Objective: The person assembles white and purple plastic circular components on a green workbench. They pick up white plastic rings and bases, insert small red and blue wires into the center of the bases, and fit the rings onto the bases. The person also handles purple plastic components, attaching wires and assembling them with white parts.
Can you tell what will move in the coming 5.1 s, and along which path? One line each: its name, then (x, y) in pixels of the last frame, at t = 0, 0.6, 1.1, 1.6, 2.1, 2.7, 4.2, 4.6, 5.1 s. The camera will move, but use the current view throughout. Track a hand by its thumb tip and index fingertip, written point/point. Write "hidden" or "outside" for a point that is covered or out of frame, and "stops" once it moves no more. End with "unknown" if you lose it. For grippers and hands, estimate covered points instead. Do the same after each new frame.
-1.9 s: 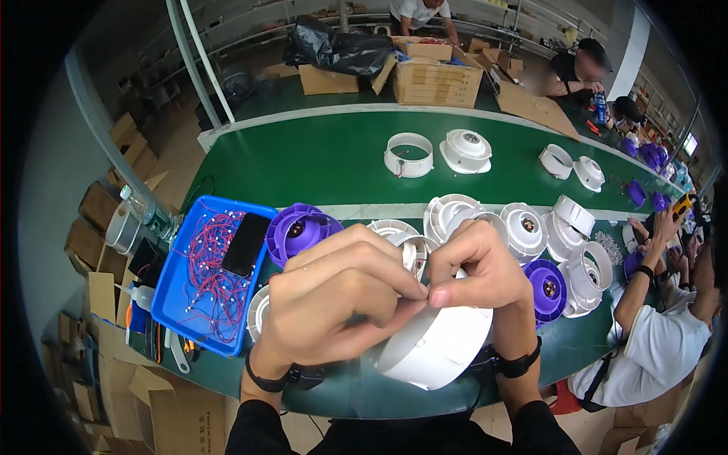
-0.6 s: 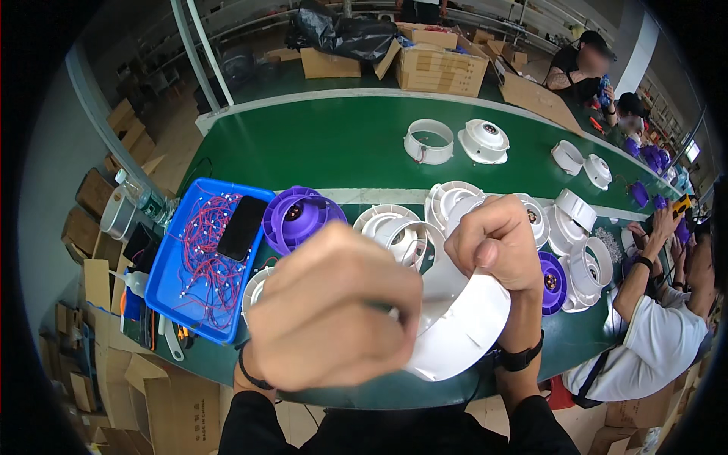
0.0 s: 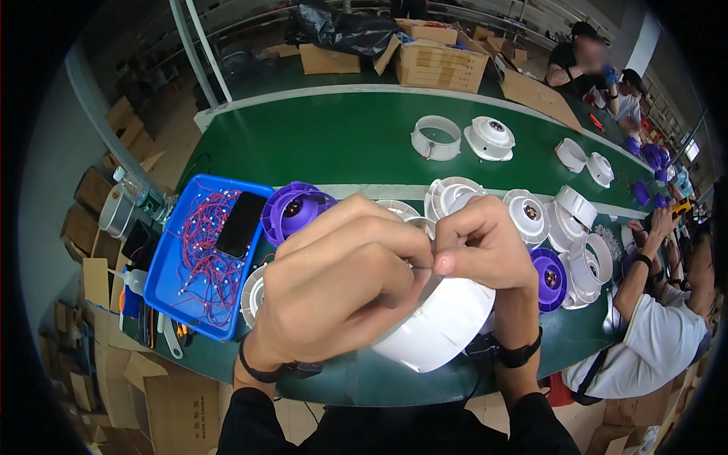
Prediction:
white plastic ring: (438, 315) (424, 312) (443, 302) (405, 292) (444, 262) (320, 131) (444, 144) (436, 157) (397, 154)
white round motor base: (254, 293) (254, 293) (254, 293) (254, 293) (254, 293) (254, 293) (290, 147) (340, 152) (340, 152)
left hand: (411, 272)/(385, 297) (392, 273)/(367, 288) (371, 245)/(339, 238) (390, 240)/(393, 208) (386, 292)/(400, 208) (299, 148)/(295, 112) (285, 159)/(279, 125) (332, 160)/(347, 149) (341, 181)/(344, 174)
right hand: (419, 264)/(460, 273) (396, 261)/(442, 276) (458, 188)/(458, 255) (394, 222)/(423, 257) (433, 184)/(431, 199) (479, 193)/(477, 186) (518, 213)/(513, 201) (442, 293)/(442, 277) (437, 289)/(425, 275)

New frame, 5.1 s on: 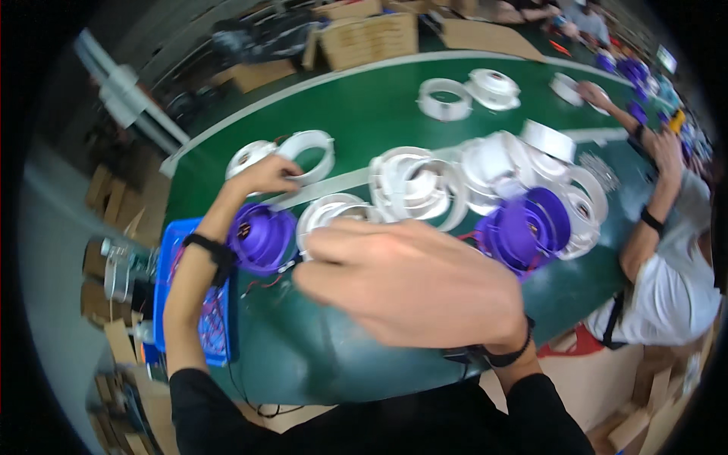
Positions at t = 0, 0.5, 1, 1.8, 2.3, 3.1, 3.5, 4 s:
white plastic ring: (305, 158) (218, 147) (214, 181) (223, 177) stops
purple ring with wire: (258, 237) (258, 237) (258, 237) (251, 240) (240, 235) (240, 290) (282, 292) (256, 294)
purple round motor base: (263, 240) (263, 240) (263, 240) (256, 246) (255, 244) (241, 313) stops
left hand: (294, 188)/(296, 179) (217, 162)/(210, 159) (207, 187)/(206, 177) (234, 239)/(235, 212) (236, 216)/(240, 205) (194, 262)/(203, 233) (270, 295)/(230, 254) (206, 339)/(196, 221)
right hand: (353, 299)/(335, 287) (346, 299)/(332, 288) (327, 326)/(324, 309) (337, 323)/(326, 314) (368, 277)/(349, 279) (305, 289)/(281, 254) (249, 271)/(291, 274) (228, 321)/(276, 327)

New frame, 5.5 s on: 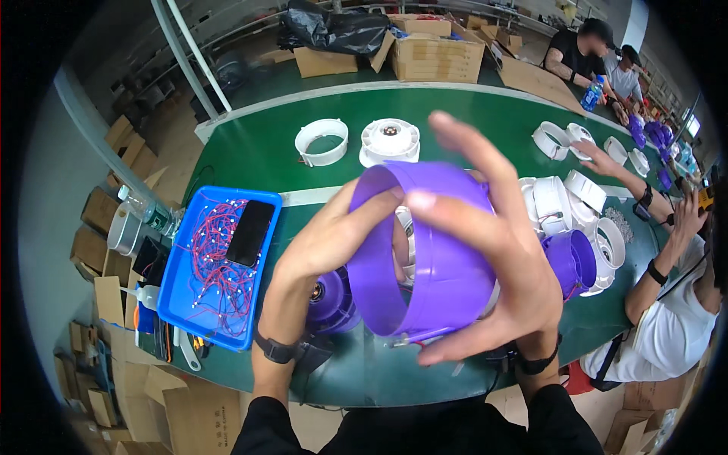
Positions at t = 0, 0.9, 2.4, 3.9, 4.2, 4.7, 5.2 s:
purple ring with wire: (423, 250) (473, 229) (428, 228) (433, 246) (421, 260) (489, 222) (471, 246)
left hand: (396, 184)/(410, 180) (416, 280)/(412, 259) (396, 304)/(378, 206) (401, 311)/(311, 156) (373, 323)/(322, 194) (527, 247)/(428, 156) (459, 330)/(440, 189)
right hand: (417, 351)/(420, 186) (538, 162)/(479, 135) (493, 157)/(459, 150) (443, 360)/(468, 229) (442, 350)/(456, 253) (483, 318)/(496, 208) (497, 346)/(494, 212)

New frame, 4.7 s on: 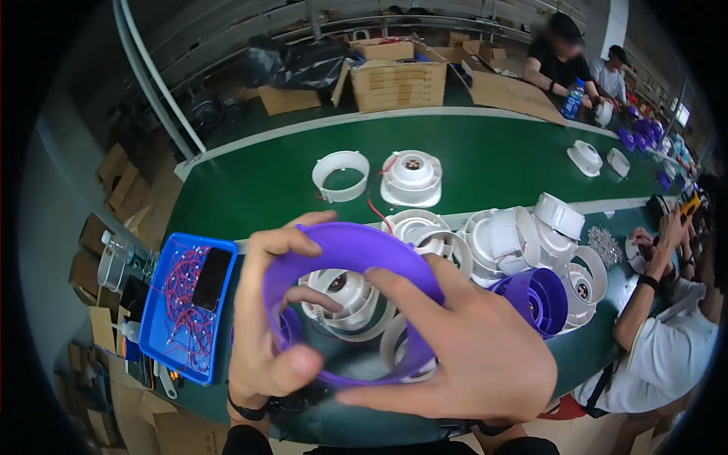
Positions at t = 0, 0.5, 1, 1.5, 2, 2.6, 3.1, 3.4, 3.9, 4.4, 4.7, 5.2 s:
purple ring with wire: (353, 304) (282, 338) (303, 338) (311, 362) (303, 273) (329, 285) (314, 274) (322, 251) (310, 255) (299, 275) (293, 258) (311, 265)
left hand: (321, 361)/(301, 230) (335, 402)/(303, 269) (182, 314)/(262, 238) (226, 378)/(275, 250) (308, 343)/(251, 213) (298, 387)/(259, 329) (310, 362)/(273, 307) (333, 330)/(307, 254) (303, 309)/(298, 256) (279, 315)/(240, 258) (242, 285)/(218, 210) (243, 268)/(242, 199)
right hand: (359, 395)/(386, 278) (385, 419)/(380, 284) (367, 401)/(371, 330) (359, 409)/(394, 347) (328, 350)/(342, 305) (304, 366)/(343, 206) (312, 364)/(382, 288) (357, 295)/(389, 271) (302, 321)/(335, 224) (334, 287)/(344, 220) (300, 319)/(345, 172) (313, 300)/(346, 174)

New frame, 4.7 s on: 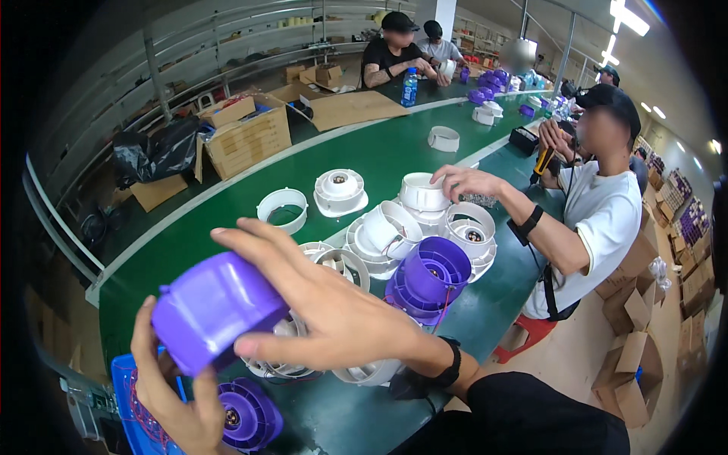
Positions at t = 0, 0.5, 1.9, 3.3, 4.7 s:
purple ring with wire: (220, 313) (242, 312) (165, 312) (162, 285) (162, 285)
purple round motor base: (245, 415) (245, 415) (245, 415) (203, 277) (196, 283)
left hand: (192, 354)/(148, 298) (186, 338)/(162, 284) (162, 314)/(143, 300) (205, 298)/(175, 268) (250, 382)/(232, 371)
right hand: (246, 355)/(229, 229) (246, 332)/(230, 229) (274, 343)/(242, 319) (322, 355)/(315, 348) (251, 367)/(258, 359)

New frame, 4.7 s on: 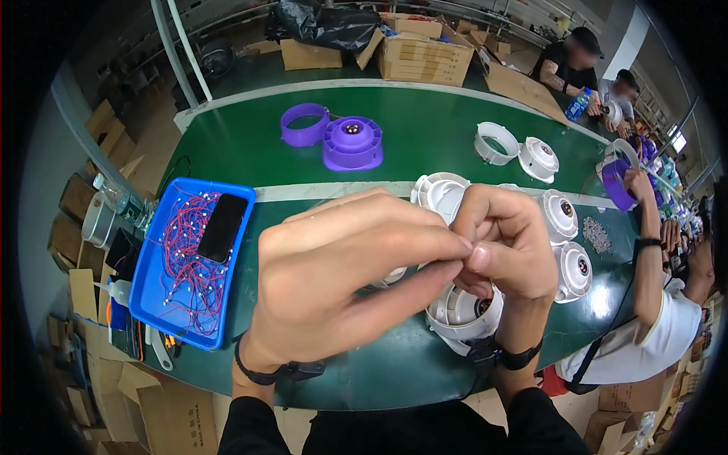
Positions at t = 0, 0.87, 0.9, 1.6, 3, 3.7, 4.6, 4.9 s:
left hand: (435, 270)/(454, 246) (411, 252)/(409, 233) (413, 254)/(410, 238) (389, 295)/(354, 320) (334, 290)/(285, 308) (322, 247)/(279, 269) (320, 239)/(278, 259) (342, 214)/(328, 207)
right hand: (460, 253)/(460, 249) (426, 237)/(431, 238) (424, 239)/(430, 237) (392, 284)/(399, 237) (342, 282)/(353, 216) (343, 220)/(357, 186) (327, 221)/(346, 196) (365, 171)/(377, 170)

